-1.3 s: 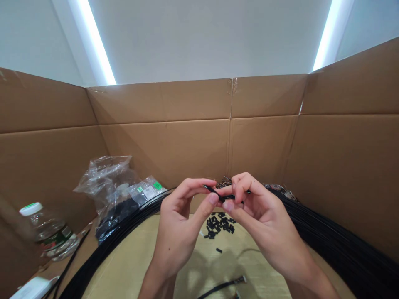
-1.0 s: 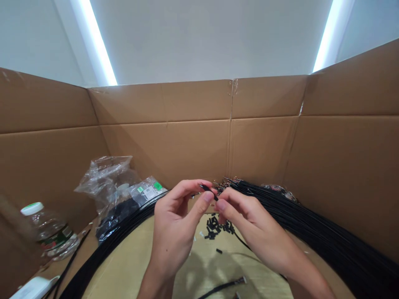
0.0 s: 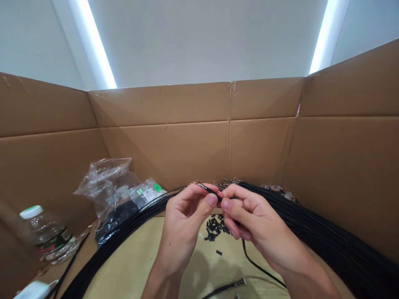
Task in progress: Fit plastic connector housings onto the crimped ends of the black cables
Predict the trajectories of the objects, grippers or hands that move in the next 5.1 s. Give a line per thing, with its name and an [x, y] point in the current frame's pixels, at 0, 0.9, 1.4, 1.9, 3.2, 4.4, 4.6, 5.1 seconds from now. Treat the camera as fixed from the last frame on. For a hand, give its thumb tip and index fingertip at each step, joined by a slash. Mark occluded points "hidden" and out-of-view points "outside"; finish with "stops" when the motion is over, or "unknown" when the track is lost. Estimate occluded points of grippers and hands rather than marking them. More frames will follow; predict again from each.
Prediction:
black cable with crimped wire ends: [221, 199] [218, 203] [219, 202] [214, 201] [225, 191] stops
small white connector housing: hidden hidden hidden hidden hidden [202, 193] [209, 194] [212, 191]
left hand: [219, 194]/[219, 193] [220, 198]/[219, 200] [218, 197]/[220, 200] [214, 194]/[216, 203] [206, 229]/[202, 229] [211, 194]/[203, 201] [216, 193]/[209, 198] [215, 190]/[214, 187]
right hand: [219, 196]/[221, 211] [215, 201]/[219, 212] [214, 200]/[218, 209] [211, 201]/[209, 216] [223, 189]/[224, 202] stops

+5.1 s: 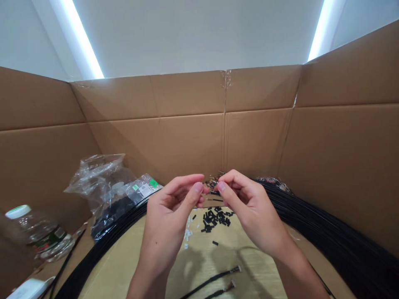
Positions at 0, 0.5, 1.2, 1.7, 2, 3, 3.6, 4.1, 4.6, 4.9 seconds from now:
black cable with crimped wire ends: [217, 183] [214, 188] [216, 184] [217, 184] [217, 184] [214, 188] [229, 192] stops
left hand: [207, 183]/[206, 180] [212, 191]/[213, 186] [211, 188]/[213, 186] [212, 189]/[214, 188] [211, 188]/[213, 190] [211, 185]/[215, 190] [211, 188]/[211, 180] [210, 186]/[210, 184] [212, 187]/[207, 191] [214, 188]/[211, 188]
right hand: [216, 182]/[217, 196] [212, 186]/[213, 200] [215, 181]/[215, 190] [215, 179]/[215, 189] [216, 179]/[215, 188] [216, 185]/[216, 195] [217, 187]/[216, 198] [215, 190]/[216, 201] stops

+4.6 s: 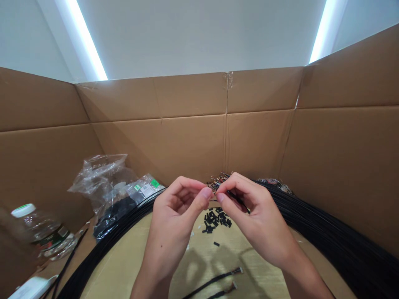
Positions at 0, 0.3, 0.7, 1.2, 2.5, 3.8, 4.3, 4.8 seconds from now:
small white connector housing: [209, 189] [210, 189] [210, 189] [213, 192] [213, 193] [216, 192] [221, 192] [214, 192]
left hand: [214, 188]/[209, 193] [216, 189]/[213, 189] [214, 189]/[213, 190] [216, 190]/[215, 189] [216, 191]/[217, 190] [218, 192]/[219, 195] [222, 192]/[223, 195] [216, 192]/[215, 195]

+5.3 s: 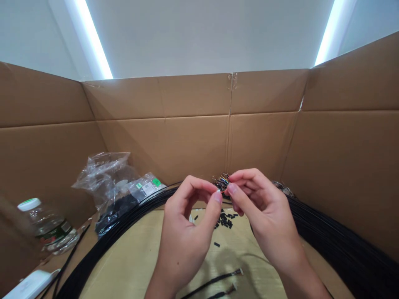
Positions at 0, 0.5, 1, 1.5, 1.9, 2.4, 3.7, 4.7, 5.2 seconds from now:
black cable with crimped wire ends: [226, 188] [225, 188] [225, 188] [224, 188] [225, 189] [241, 207] [227, 191] stops
left hand: [222, 192]/[219, 197] [219, 188]/[214, 182] [219, 189]/[218, 189] [218, 189]/[221, 187] [218, 190]/[222, 192] [231, 200]/[238, 207] [217, 185]/[222, 193] [221, 185]/[221, 202] [221, 186]/[221, 205]
right hand: [226, 183]/[229, 184] [225, 184]/[226, 190] [225, 185]/[228, 192] [220, 189]/[223, 195] [223, 186]/[225, 192] [229, 179]/[233, 182] [228, 186]/[229, 195] [225, 193]/[227, 204] [224, 192]/[226, 203]

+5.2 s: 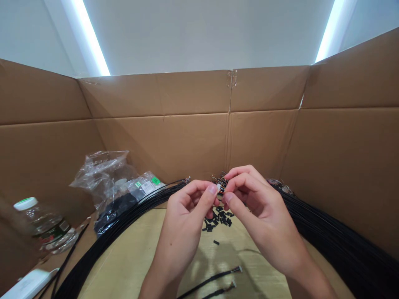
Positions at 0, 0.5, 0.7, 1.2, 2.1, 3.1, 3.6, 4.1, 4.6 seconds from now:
left hand: [220, 184]/[219, 203] [221, 186]/[222, 198] [220, 185]/[222, 198] [221, 183]/[222, 192] [225, 185]/[223, 190] [220, 186]/[220, 184] [219, 185]/[220, 188] [219, 185]/[221, 188] [220, 184]/[214, 179]
right hand: [223, 190]/[225, 201] [224, 191]/[225, 202] [223, 190]/[224, 201] [220, 188]/[222, 198] [223, 187]/[224, 194] [223, 181]/[223, 191] [225, 182]/[223, 191] [226, 182]/[225, 193] [220, 183]/[221, 199]

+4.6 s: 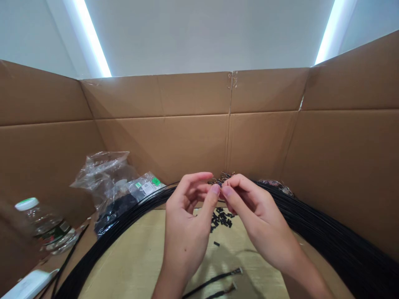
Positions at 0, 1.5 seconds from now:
left hand: [220, 185]/[215, 180] [223, 189]/[226, 189]
right hand: [220, 184]/[221, 200] [222, 191]/[230, 205]

